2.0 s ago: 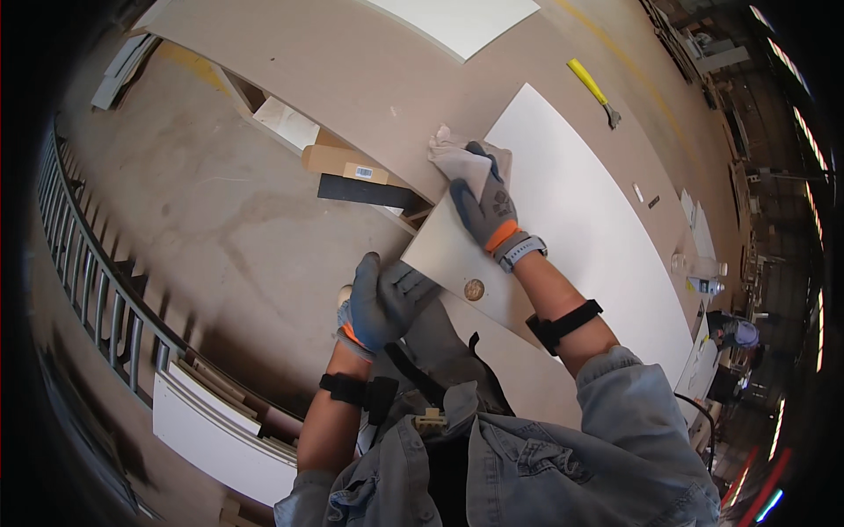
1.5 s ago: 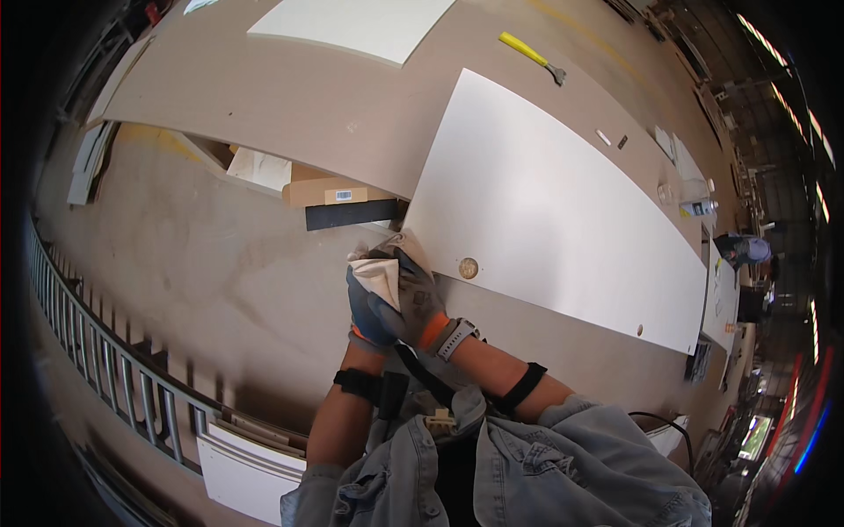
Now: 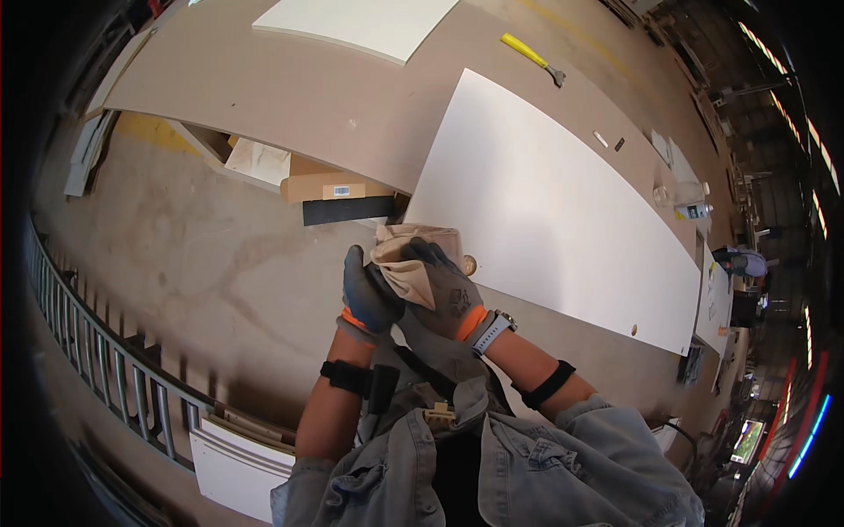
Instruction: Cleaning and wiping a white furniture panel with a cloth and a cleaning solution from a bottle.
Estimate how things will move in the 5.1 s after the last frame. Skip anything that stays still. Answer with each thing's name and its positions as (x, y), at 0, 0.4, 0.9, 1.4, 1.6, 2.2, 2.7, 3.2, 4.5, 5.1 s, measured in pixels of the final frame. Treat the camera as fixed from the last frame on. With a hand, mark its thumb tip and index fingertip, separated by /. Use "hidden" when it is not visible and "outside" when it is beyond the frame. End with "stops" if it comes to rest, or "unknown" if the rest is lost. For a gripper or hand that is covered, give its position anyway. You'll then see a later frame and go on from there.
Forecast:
beige wiping cloth: (409, 260) (386, 255) (376, 242) (459, 225) (381, 247) (544, 279) (608, 281) (610, 289) (570, 419) (617, 409)
left hand: (373, 250)/(403, 239) (397, 265)/(401, 239) (371, 255)/(395, 243) (352, 258)/(386, 252) (374, 257)/(385, 237) (396, 197)/(384, 214) (357, 187)/(349, 205) (328, 173)/(315, 181) (771, 405)/(773, 388) (708, 306)/(719, 294)
right hand: (398, 302)/(392, 258) (378, 298)/(373, 255) (370, 278)/(370, 247) (432, 262)/(449, 231) (360, 295)/(370, 247) (511, 280)/(541, 268) (586, 283)/(604, 270) (597, 300)/(607, 285) (577, 428)/(575, 412) (626, 424)/(627, 403)

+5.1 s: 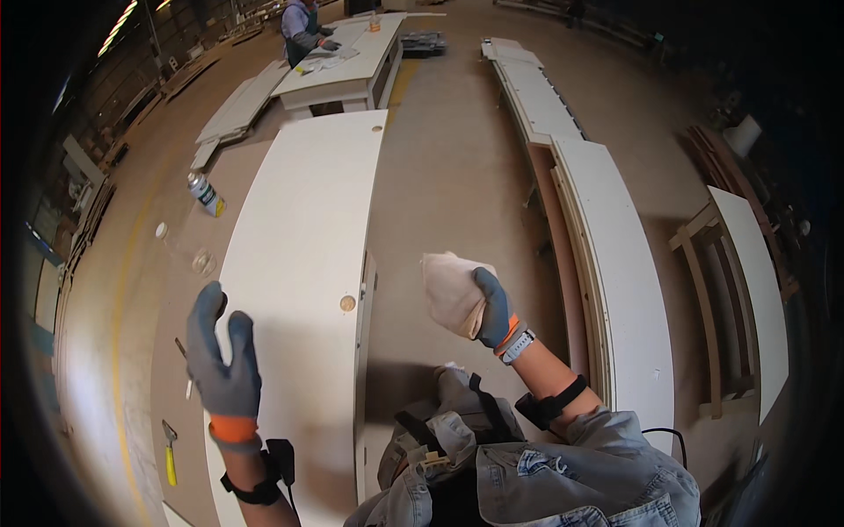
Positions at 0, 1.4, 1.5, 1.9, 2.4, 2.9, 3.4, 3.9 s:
beige wiping cloth: (455, 292) (344, 225) (345, 208) (347, 246) (368, 134) (309, 137) (408, 119) (328, 138)
left hand: (235, 320)/(212, 291) (301, 412)/(267, 406) (301, 413)/(266, 408) (288, 399)/(259, 398) (346, 186)/(319, 171) (361, 178)/(333, 165) stops
right hand: (477, 269)/(445, 267) (359, 256)/(339, 240) (356, 234)/(340, 217) (361, 262)/(344, 246) (366, 149)/(367, 137) (317, 145)/(314, 136) (407, 109)/(401, 118) (333, 149)/(325, 136)

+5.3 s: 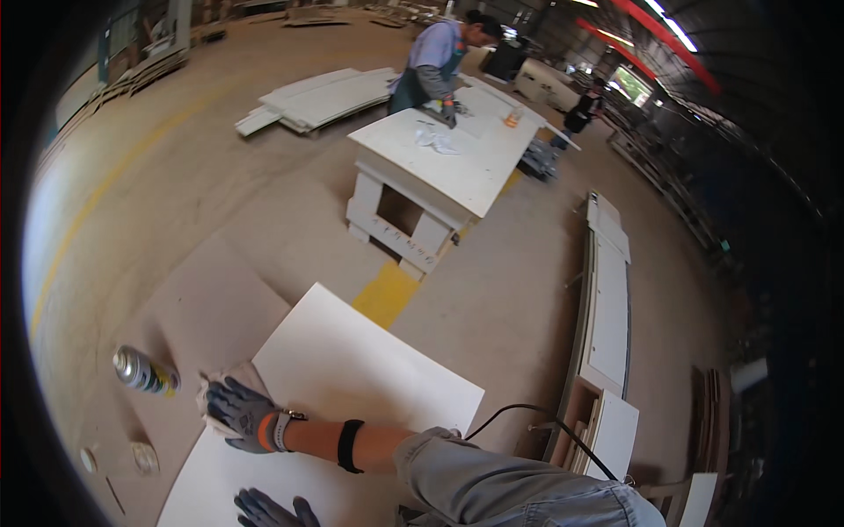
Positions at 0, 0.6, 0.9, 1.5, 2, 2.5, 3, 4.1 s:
beige wiping cloth: (227, 398) (389, 345) (411, 335) (243, 391) (237, 374) outside (443, 503) (366, 518)
clear plastic bottle with white cap: (121, 458) (121, 458) (121, 458) (121, 458) (121, 458) (121, 458) (124, 446) outside
right hand: (227, 437)/(208, 408) (388, 362)/(388, 333) (390, 351)/(400, 321) (256, 410)/(240, 387) (241, 407)/(226, 366) outside (487, 489)/(435, 468) (395, 489)/(340, 487)

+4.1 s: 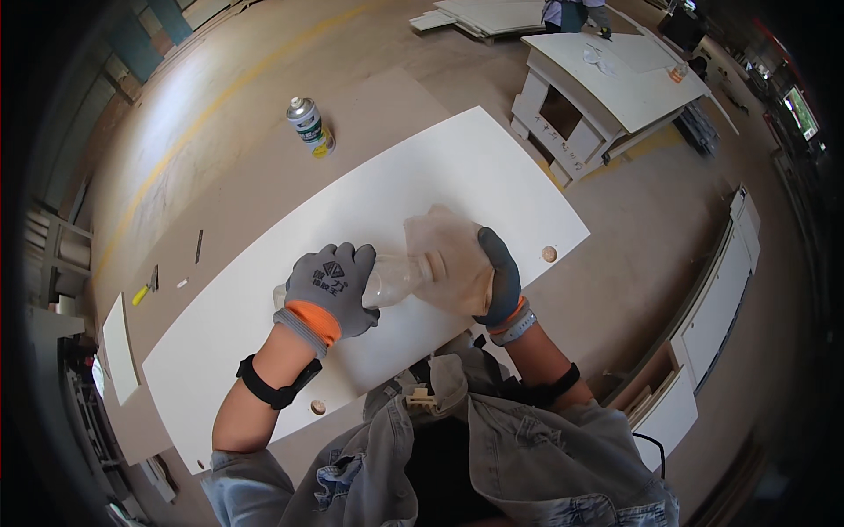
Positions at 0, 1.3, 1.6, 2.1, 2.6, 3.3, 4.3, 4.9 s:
beige wiping cloth: (448, 258) (507, 240) (524, 238) (510, 218) (522, 215) (528, 268) (487, 131) (462, 107)
clear plastic bottle with white cap: (369, 281) (376, 262) (339, 280) (216, 397) (179, 444) (180, 228) (247, 176) (247, 176)
left hand: (368, 313)/(360, 257) (370, 289)/(366, 247) (337, 304)/(329, 268) (228, 407)/(214, 386) (188, 425)/(179, 434) (202, 226)/(186, 213) (271, 415)/(267, 427) (305, 402)/(326, 396)
right hand: (490, 231)/(444, 218) (552, 220)/(512, 204) (572, 223)/(533, 203) (557, 202)/(522, 191) (559, 200)/(533, 193) (586, 271)/(551, 246) (463, 147)/(479, 125) (455, 125)/(469, 102)

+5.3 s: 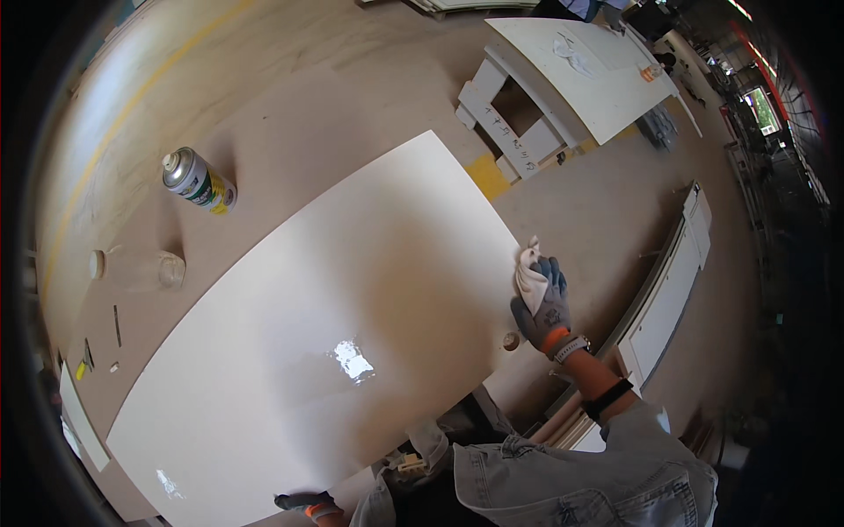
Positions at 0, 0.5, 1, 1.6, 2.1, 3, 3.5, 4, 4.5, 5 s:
beige wiping cloth: (530, 277) (345, 175) (433, 140) (384, 342) (210, 287) (146, 365) (192, 307) (123, 394) (118, 400) (165, 501)
small white crayon-like stick: (113, 368) (113, 368) (113, 368) (113, 368) (113, 368) (113, 368) (113, 368) (102, 377) (91, 394) (91, 394)
right hand: (512, 296)/(525, 257) (309, 213)/(327, 171) (415, 166)/(422, 128) (363, 381)/(365, 336) (203, 327)/(199, 283) (154, 396)/(139, 361) (188, 327)/(185, 290) (130, 409)/(118, 376) (127, 416)/(112, 393) (187, 524)/(171, 512)

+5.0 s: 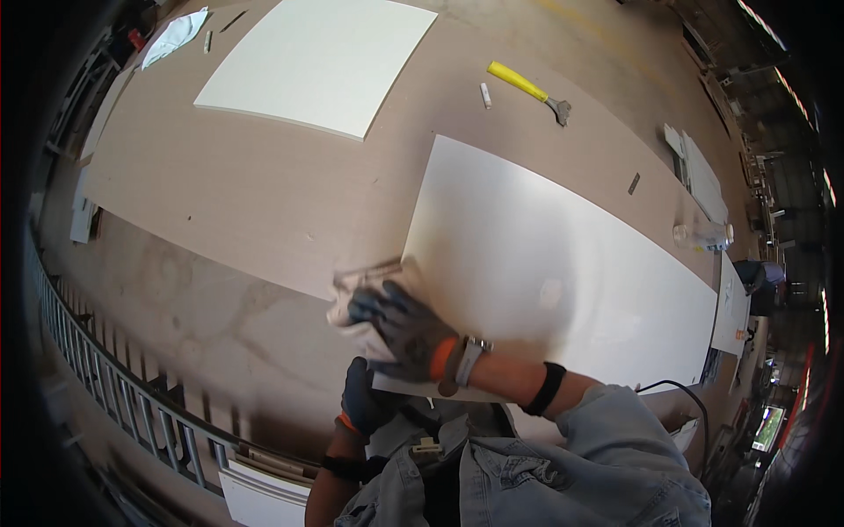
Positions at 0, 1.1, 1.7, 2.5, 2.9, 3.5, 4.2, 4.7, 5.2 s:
beige wiping cloth: (372, 299) (396, 227) (631, 352) (648, 371) (438, 283) (665, 331) (660, 338) (418, 195) (655, 276)
left hand: (410, 389)/(405, 372) (398, 379)/(396, 367) (363, 318)/(357, 340) (331, 292)/(323, 294) (326, 295)/(320, 300) (332, 324)/(332, 334) (327, 325)/(329, 338) (340, 332)/(343, 348) (330, 333)/(332, 341)
right hand: (374, 363)/(353, 323) (378, 271)/(390, 218) (617, 347)/(634, 339) (620, 369)/(640, 359) (406, 330)/(412, 291) (653, 322)/(666, 317) (648, 334)/(663, 329) (398, 228)/(404, 186) (637, 265)/(654, 267)

